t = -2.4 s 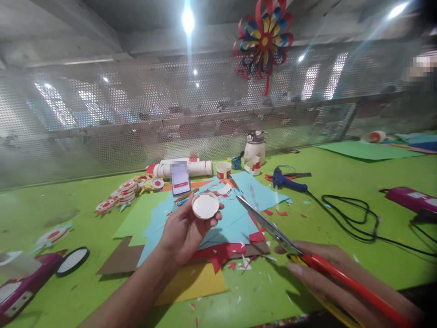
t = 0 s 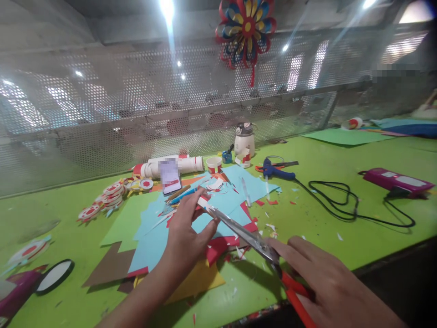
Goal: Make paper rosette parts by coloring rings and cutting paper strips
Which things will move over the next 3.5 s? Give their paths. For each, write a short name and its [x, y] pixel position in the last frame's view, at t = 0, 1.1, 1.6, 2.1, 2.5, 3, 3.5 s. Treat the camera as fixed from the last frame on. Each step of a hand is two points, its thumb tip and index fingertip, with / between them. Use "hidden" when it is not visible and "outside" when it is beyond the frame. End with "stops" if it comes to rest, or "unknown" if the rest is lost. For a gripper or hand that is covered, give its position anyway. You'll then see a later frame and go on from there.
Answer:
large scissors with red and yellow handles: [274, 260] [280, 261] [282, 262] [282, 264] stops
round white paper cup base: [204, 204] [210, 208] stops
left hand: [213, 217]/[207, 188] [218, 222]/[212, 192] stops
right hand: [301, 275]/[268, 244] [306, 277]/[271, 247] [307, 277]/[271, 248] [313, 279]/[275, 256] [315, 281]/[276, 256] [314, 280]/[272, 248] [312, 278]/[274, 252]

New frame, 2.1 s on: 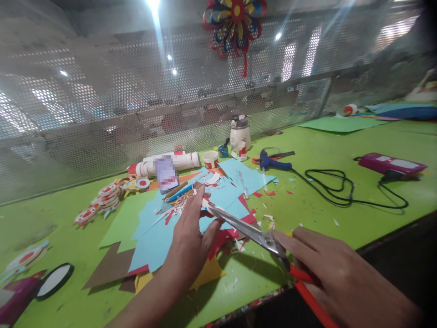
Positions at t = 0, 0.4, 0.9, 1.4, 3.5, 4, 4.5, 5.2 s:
large scissors with red and yellow handles: [281, 252] [282, 254] [283, 252] [283, 254] hidden hidden hidden [311, 265]
round white paper cup base: [206, 204] [207, 205] [206, 205] [207, 205] [216, 220] [216, 218] stops
left hand: [217, 217]/[207, 187] [217, 216]/[207, 187] [216, 216]/[208, 187] [217, 217]/[209, 188] [217, 230]/[228, 202] stops

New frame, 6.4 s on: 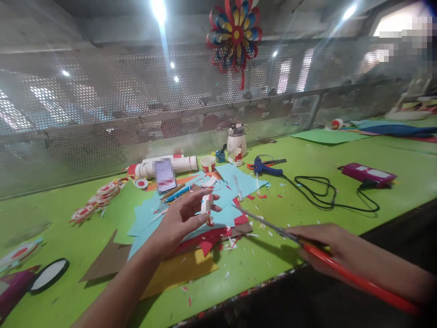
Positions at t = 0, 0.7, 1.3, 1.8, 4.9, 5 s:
large scissors with red and yellow handles: [270, 225] [257, 209] [254, 215] [265, 219] stops
round white paper cup base: [206, 207] [200, 198] [201, 197] [199, 195] hidden hidden
left hand: [210, 215]/[214, 192] [208, 209]/[205, 190] [210, 208]/[201, 194] [210, 208]/[197, 190] unknown

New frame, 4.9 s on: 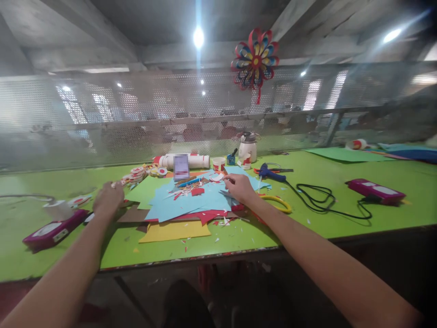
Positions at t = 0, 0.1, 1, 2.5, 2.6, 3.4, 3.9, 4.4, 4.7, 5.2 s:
large scissors with red and yellow handles: [258, 202] [258, 202] [258, 202] [258, 202] [258, 202] [258, 202] [252, 201] [255, 201] [254, 193] [249, 199]
small red paper piece: [197, 191] [197, 191] [198, 191] [212, 189] [212, 189] [205, 184] [203, 176] [202, 179] [202, 180] [206, 179]
right hand: [221, 180]/[221, 176] [224, 178]/[224, 174] [228, 179]/[229, 175] [215, 187]/[214, 188] [214, 187]/[213, 188] [223, 178]/[224, 186] [274, 209]/[258, 201] [265, 209]/[256, 200] [260, 204]/[246, 194] [245, 210]/[243, 204]

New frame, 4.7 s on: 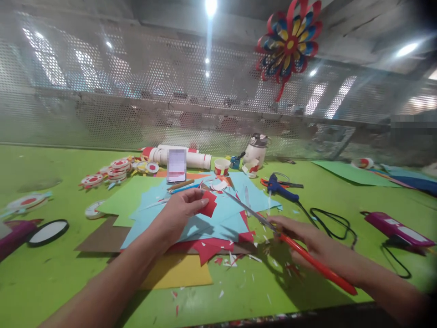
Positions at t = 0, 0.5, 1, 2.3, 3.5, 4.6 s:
large scissors with red and yellow handles: [276, 231] [272, 242] [269, 243] [268, 248] stops
small red paper piece: [208, 204] [215, 207] [215, 210] [215, 212] [215, 213] [216, 217]
left hand: [213, 202]/[210, 197] [218, 205]/[212, 207] [219, 206]/[216, 208] [220, 207]/[216, 210] [220, 208]/[215, 211] [224, 212]/[217, 213]
right hand: [282, 247]/[262, 225] [265, 258]/[259, 242] [261, 254]/[255, 252] [261, 260]/[247, 251] [258, 260]/[252, 258] [255, 260]/[251, 259]

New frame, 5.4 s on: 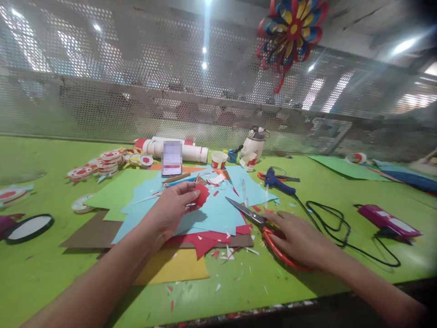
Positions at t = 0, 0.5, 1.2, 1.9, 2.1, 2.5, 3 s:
thin red paper strip: [216, 193] [216, 193] [216, 191] [215, 189] [214, 194] [210, 199] [212, 202]
left hand: [203, 192]/[200, 190] [208, 196]/[208, 190] [207, 195]/[201, 192] [211, 194]/[206, 192] [213, 193]/[208, 194] [215, 195]/[209, 199] [215, 199]/[209, 205]
right hand: [269, 230]/[260, 220] [225, 198]/[221, 194] [218, 199]/[215, 194] [216, 195]/[221, 197] [214, 199]/[219, 203] [212, 204]/[218, 205] [211, 205]/[219, 209]

